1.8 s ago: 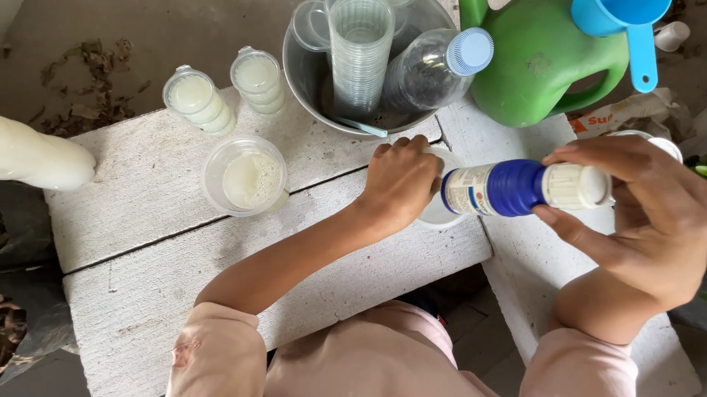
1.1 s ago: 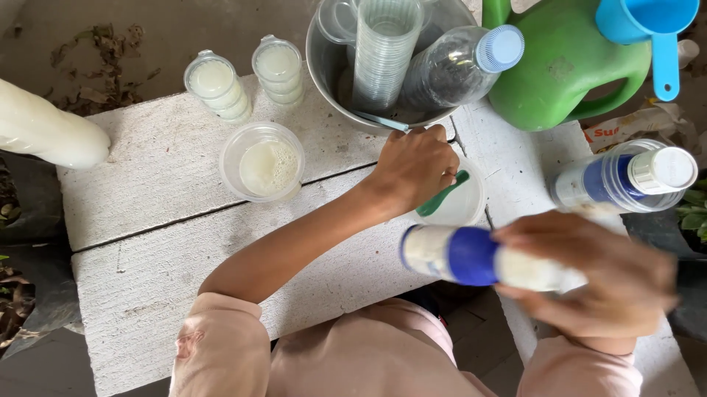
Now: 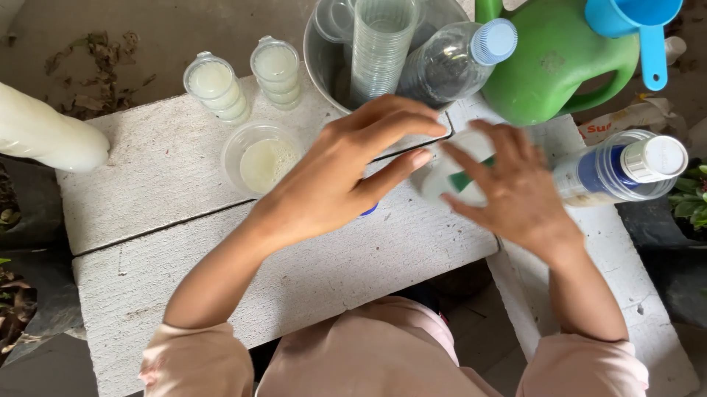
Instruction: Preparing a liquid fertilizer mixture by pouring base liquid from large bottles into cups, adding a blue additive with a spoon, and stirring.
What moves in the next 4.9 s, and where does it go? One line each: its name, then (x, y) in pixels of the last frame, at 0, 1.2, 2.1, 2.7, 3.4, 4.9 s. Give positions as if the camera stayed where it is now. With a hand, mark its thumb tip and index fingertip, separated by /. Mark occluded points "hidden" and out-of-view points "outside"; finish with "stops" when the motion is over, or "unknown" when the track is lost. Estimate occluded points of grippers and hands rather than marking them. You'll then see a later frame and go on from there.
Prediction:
large clear bottle of milky liquid: (42, 132) (42, 132) outside (160, 184) (189, 205) (157, 208)
light blue bottle cap: hidden hidden outside (166, 133) (149, 164) (324, 138)
green plastic spoon: (472, 174) (516, 168) hidden hidden hidden hidden
tall clear plastic cup: (462, 171) (522, 164) stops
left hand: (423, 156)/(443, 132) outside (101, 131)/outside (222, 222)/(138, 175) (239, 255)/(188, 188) (156, 254)/(138, 190)
right hand: (445, 194)/(446, 144) (452, 251)/(464, 173) (249, 274)/(171, 235) (129, 153)/(195, 130) (170, 166)/(158, 185) (330, 159)/(309, 135)

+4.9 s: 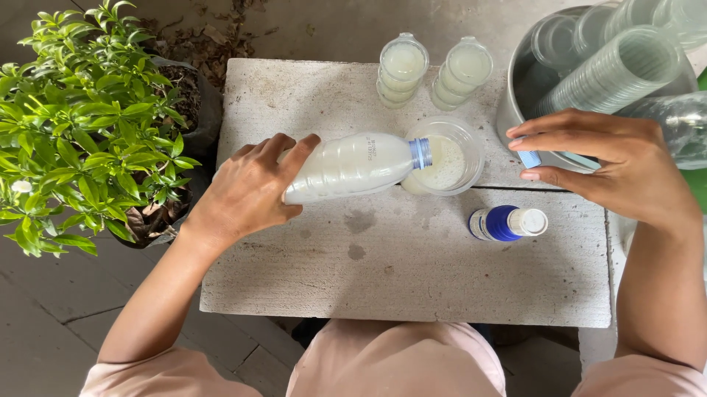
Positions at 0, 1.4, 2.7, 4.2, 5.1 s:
large clear bottle of milky liquid: (348, 167) (344, 164) (342, 166) (346, 146) (215, 28)
light blue bottle cap: (529, 158) (528, 159) (509, 162) (399, 105) hidden
left hand: (291, 201)/(312, 140) (285, 199)/(307, 135) (288, 208)/(305, 138) (325, 200)/(325, 127) (260, 37)/(179, 21)
right hand: (522, 179)/(515, 150) (522, 179)/(513, 150) (508, 181)/(497, 151) (394, 131)/(397, 92) (545, 196)/(532, 166)

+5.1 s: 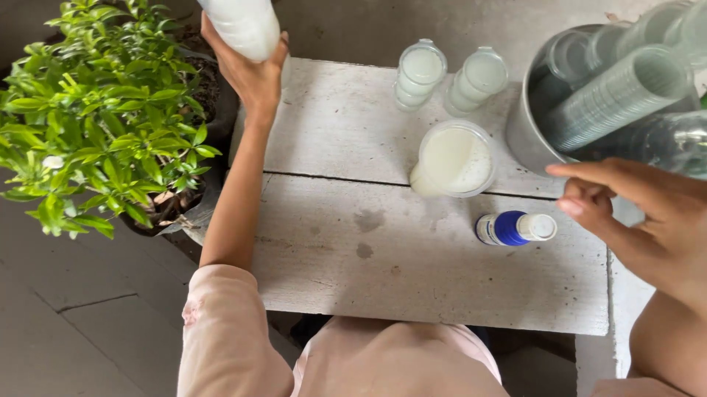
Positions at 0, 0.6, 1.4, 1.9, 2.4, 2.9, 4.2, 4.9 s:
small blue bottle with white label: (507, 228) (507, 229) (471, 254) (458, 261) (466, 256) (456, 243) (505, 251) (417, 163)
small white screw cap: (537, 227) (532, 228) (516, 249) (503, 254) (516, 249) (526, 220) (512, 230) (512, 230)
green plastic spoon: hidden outside outside outside outside outside outside (561, 163)
left hand: (284, 32)/(208, 10) (286, 64)/(219, 48) (469, 280)/(477, 231) (449, 294)/(460, 247) (451, 289)/(458, 243) (450, 272)/(459, 233) (506, 279)/(508, 237) (414, 207)/(418, 135)
right hand: (565, 197)/(553, 168) (522, 244)/(533, 213) (497, 249)/(512, 240) (503, 272)/(493, 227) (519, 264)/(498, 245) (532, 230)/(515, 212) outside (663, 150)/(665, 154)

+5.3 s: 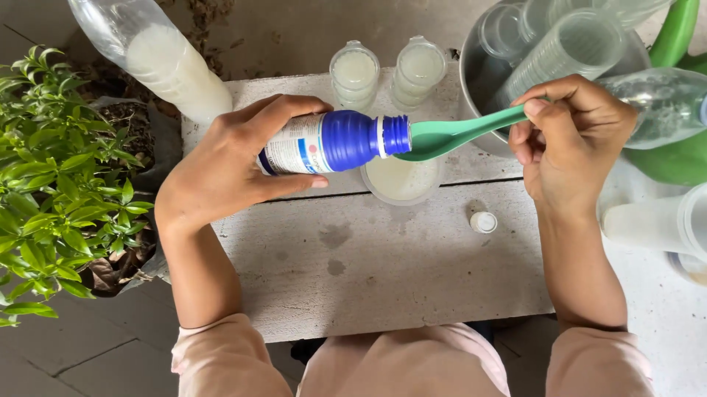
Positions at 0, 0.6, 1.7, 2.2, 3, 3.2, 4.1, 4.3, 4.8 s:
small blue bottle with white label: (331, 142) (323, 124) (326, 120) (326, 124) (326, 127) (328, 127) (316, 109) (304, 112) (314, 218)
green plastic spoon: (458, 132) (445, 129) (445, 126) (442, 127) (442, 127) (450, 126) (408, 168) (407, 154) (408, 162)
left hand: (324, 181)/(320, 109) (314, 162)/(312, 110) (320, 158)/(316, 99) (317, 156)/(320, 105) (315, 156)/(324, 105) (322, 157)/(320, 105) (333, 149)/(318, 76) (331, 147)/(303, 81) (342, 242)/(331, 198)
right hand: (530, 98)/(519, 106) (506, 98)/(496, 105) (504, 96)/(492, 104) (495, 96)/(486, 105) (494, 97)/(484, 106) (508, 91)/(498, 97) (426, 164)/(421, 164) (427, 145)/(426, 151) (426, 152)/(412, 156)

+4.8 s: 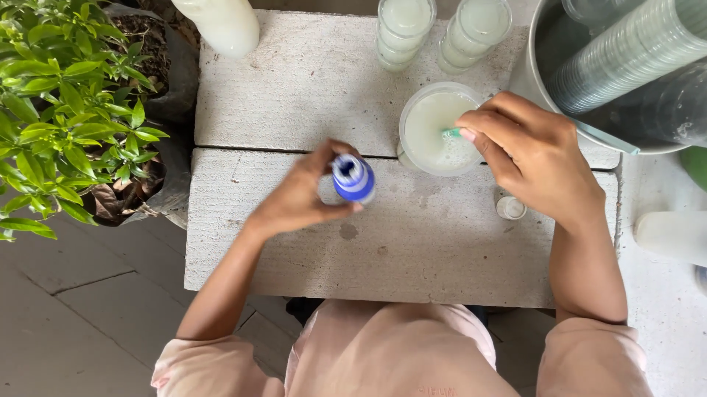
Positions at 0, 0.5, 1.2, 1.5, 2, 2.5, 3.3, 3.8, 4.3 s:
small blue bottle with white label: (349, 180) (400, 218) (454, 218) (465, 219) (465, 219) (465, 219) (462, 220) (454, 214) (448, 217)
small white screw cap: (510, 207) (510, 207) (510, 207) (510, 207) (524, 232) (541, 262) (484, 218) (477, 213) (475, 220)
green plastic spoon: (453, 133) (459, 131) (460, 130) (464, 125) (519, 117) (523, 118) (529, 114) (490, 154) (490, 154)
left hand: (361, 210)/(357, 162) (398, 238)/(407, 201) (446, 238)/(432, 190) (450, 296)/(454, 292) (503, 215)/(526, 191) (515, 255)/(567, 254) (485, 225)/(489, 203) (472, 225)/(476, 186) (465, 237)/(464, 190)
right hand: (475, 124)/(459, 127) (494, 122)/(472, 127) (485, 119)/(474, 130) (506, 112)/(493, 128) (601, 115)/(579, 137) (600, 113)/(584, 135) (556, 159)/(551, 164) (493, 200)/(502, 184) (539, 234)/(462, 228)

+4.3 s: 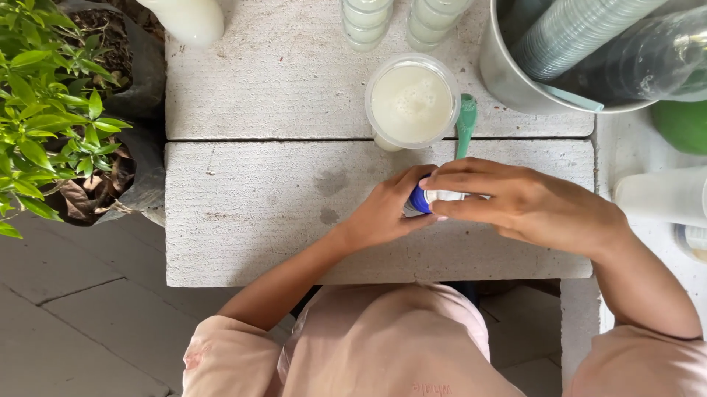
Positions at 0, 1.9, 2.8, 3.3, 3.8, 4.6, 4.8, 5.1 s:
small blue bottle with white label: (423, 198) hidden (681, 219) stops
small white screw cap: (444, 196) hidden outside outside outside hidden hidden hidden
tall clear plastic cup: (666, 198) (666, 198) (669, 200) (682, 215) (679, 223) stops
light blue stirring stick: (572, 98) (572, 98) (572, 98) (572, 98) (572, 98) (520, 122) (506, 128) (407, 108)
large blue bottle nested in clear cups: (693, 239) (693, 239) outside outside outside hidden hidden hidden
left hand: (442, 217)/(439, 171) (595, 238)/(621, 164) (614, 230)/(653, 176) (629, 242)/(669, 190) (532, 272)/(574, 231) (408, 172)/(351, 73) (406, 174)/(352, 71) (399, 168)/(362, 82)

